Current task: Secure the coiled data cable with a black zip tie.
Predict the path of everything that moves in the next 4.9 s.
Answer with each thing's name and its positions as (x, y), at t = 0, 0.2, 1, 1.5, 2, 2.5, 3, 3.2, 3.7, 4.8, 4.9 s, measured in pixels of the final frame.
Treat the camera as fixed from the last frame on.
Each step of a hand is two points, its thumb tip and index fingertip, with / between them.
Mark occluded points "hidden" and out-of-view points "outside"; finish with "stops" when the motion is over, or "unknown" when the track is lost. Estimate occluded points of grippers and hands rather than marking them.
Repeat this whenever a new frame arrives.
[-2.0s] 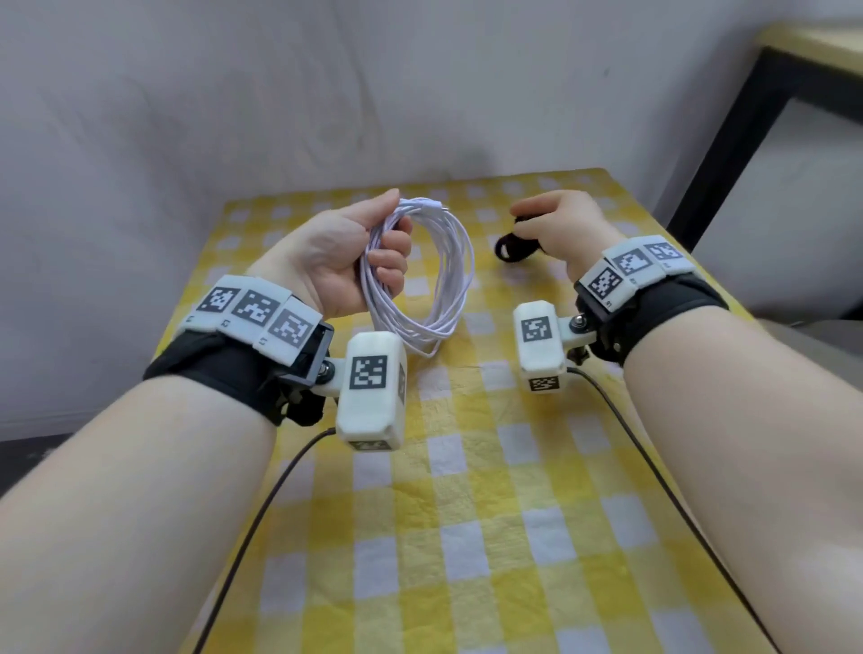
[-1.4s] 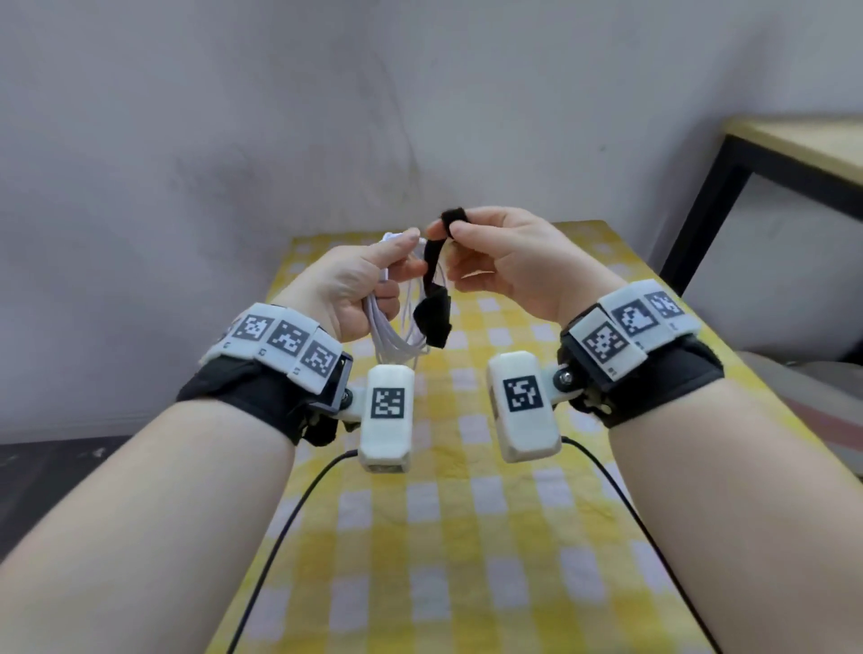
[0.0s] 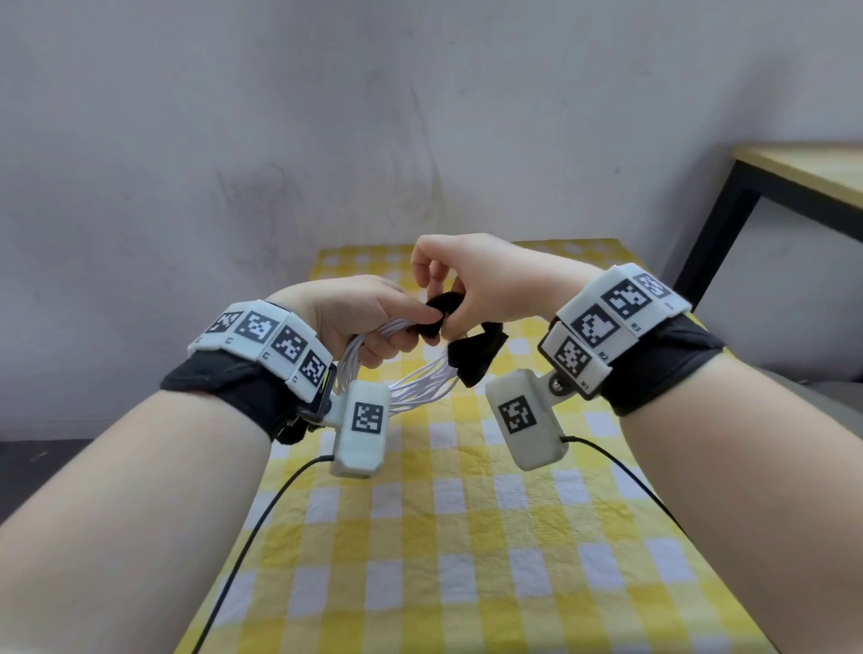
coiled white data cable: (401, 367) (399, 369) (416, 354) (404, 364) (405, 363) (416, 359) (419, 346) (413, 338) (408, 329) (404, 382) (406, 386)
black strap tie: (472, 337) (472, 322) (434, 328) (431, 330) (442, 306) (438, 312) (434, 325) (432, 314) (421, 303) (447, 287) (450, 287)
left hand: (440, 319)/(430, 341) (434, 323)/(424, 352) (436, 296)/(426, 326) (436, 316)/(417, 339) (434, 317)/(422, 340) (442, 303)/(434, 333) (442, 277)/(435, 291) (437, 277)/(431, 296) (418, 268)/(421, 284) (429, 341)/(454, 341) (430, 341)/(458, 346)
right hand: (447, 334)/(427, 287) (486, 274)/(469, 282) (460, 272)/(426, 279) (448, 290)/(433, 306) (460, 295)/(456, 290) (448, 302)/(439, 296) (426, 267)/(436, 278) (428, 281)/(447, 267) (405, 316)/(438, 324) (466, 235)/(456, 233) (473, 237)/(459, 233)

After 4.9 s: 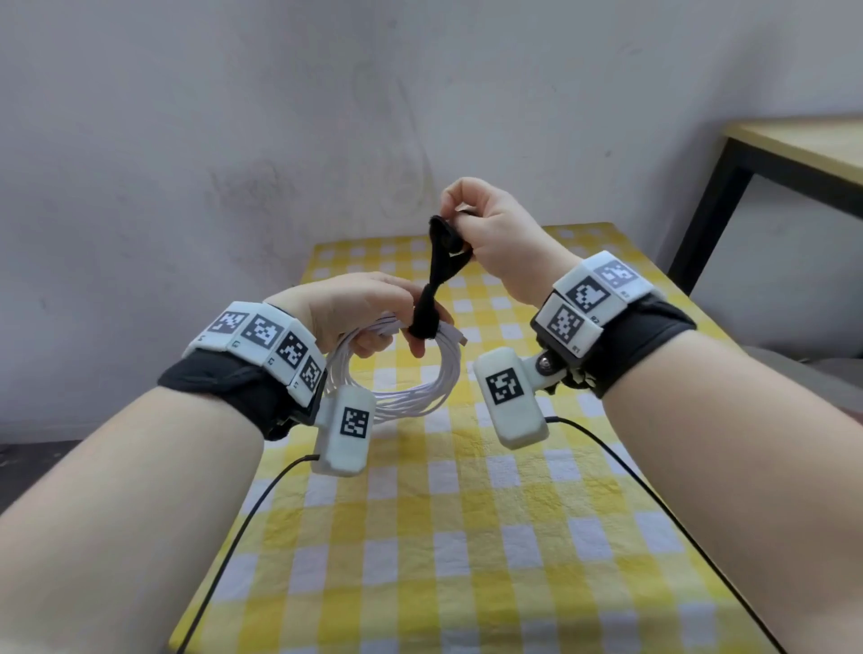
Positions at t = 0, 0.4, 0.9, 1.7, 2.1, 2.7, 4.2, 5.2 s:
coiled white data cable: (396, 371) (382, 360) (389, 377) (400, 326) (395, 321) (408, 325) (382, 350) (405, 343)
black strap tie: (437, 274) (439, 289) (427, 296) (418, 292) (393, 292) (411, 294) (417, 258) (447, 280)
left hand: (419, 326)/(447, 331) (418, 313)/(425, 328) (430, 314)/(439, 341) (411, 272)/(424, 272) (402, 259)/(397, 285) (417, 257)/(422, 285) (394, 310)/(409, 312) (443, 296)/(444, 303)
right hand: (459, 223)/(443, 220) (450, 248)/(427, 238) (432, 238)/(419, 245) (423, 267)/(420, 308) (414, 283)/(413, 290) (396, 283)/(430, 306) (433, 210)/(427, 223) (468, 266)/(472, 273)

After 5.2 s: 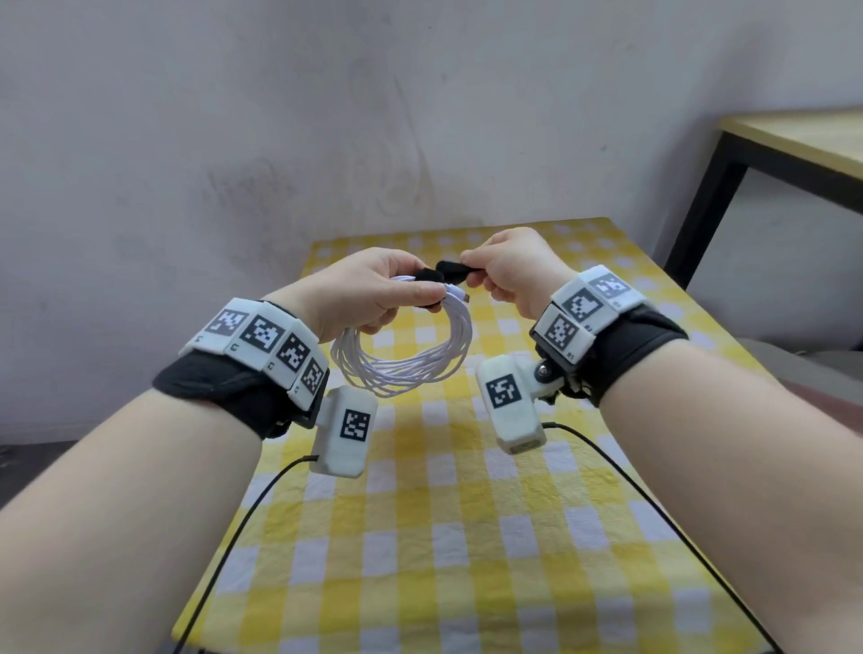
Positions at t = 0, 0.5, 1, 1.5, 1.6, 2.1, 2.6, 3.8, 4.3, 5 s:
coiled white data cable: (402, 337) (408, 317) (395, 311) (395, 297) (392, 295) (364, 307) (391, 332) (397, 361) (395, 352) (384, 347)
black strap tie: (444, 275) (415, 284) (388, 267) (385, 264) (384, 265) (371, 278) (412, 258) (424, 270) (408, 301) (389, 307)
left hand: (439, 290)/(440, 298) (406, 239)/(426, 261) (406, 253)/(407, 255) (395, 271)/(388, 254) (386, 276)/(379, 254) (347, 282)/(344, 262) (389, 278)/(395, 278) (401, 256)/(405, 303) (413, 320)/(422, 301) (381, 308)/(386, 299)
right hand: (464, 260)/(468, 267) (438, 270)/(445, 294) (403, 269)/(400, 266) (409, 280)/(419, 286) (406, 286)/(420, 289) (409, 271)/(418, 287) (418, 236)/(436, 221) (456, 220)/(439, 227) (430, 299)/(414, 291) (402, 327)/(392, 304)

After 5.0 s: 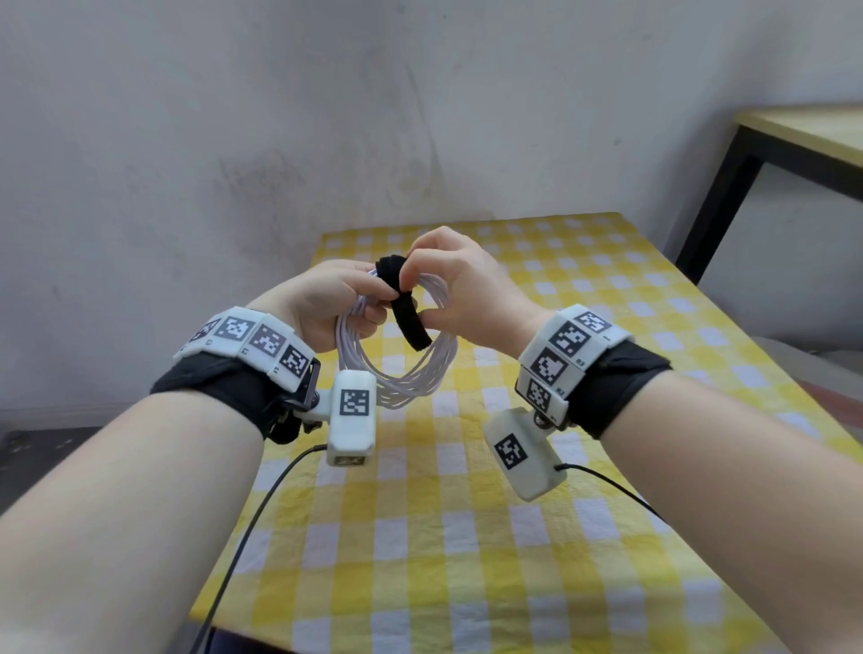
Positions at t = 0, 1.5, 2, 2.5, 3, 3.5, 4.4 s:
coiled white data cable: (396, 337) (411, 331) (404, 346) (415, 342) (423, 332) (464, 270) (483, 283)
black strap tie: (402, 297) (417, 268) (407, 290) (410, 278) (426, 273) (466, 231) (477, 256)
left hand: (394, 298)/(399, 289) (430, 282)/(428, 280) (408, 266)/(414, 291) (405, 250)/(420, 274) (416, 245)/(425, 265) (434, 269)/(441, 264) (450, 262)/(461, 269)
right hand: (414, 317)/(404, 294) (440, 249)/(442, 245) (420, 308)/(408, 294) (411, 265)/(419, 277) (419, 253)/(426, 261) (489, 241)/(496, 244) (519, 274)/(503, 268)

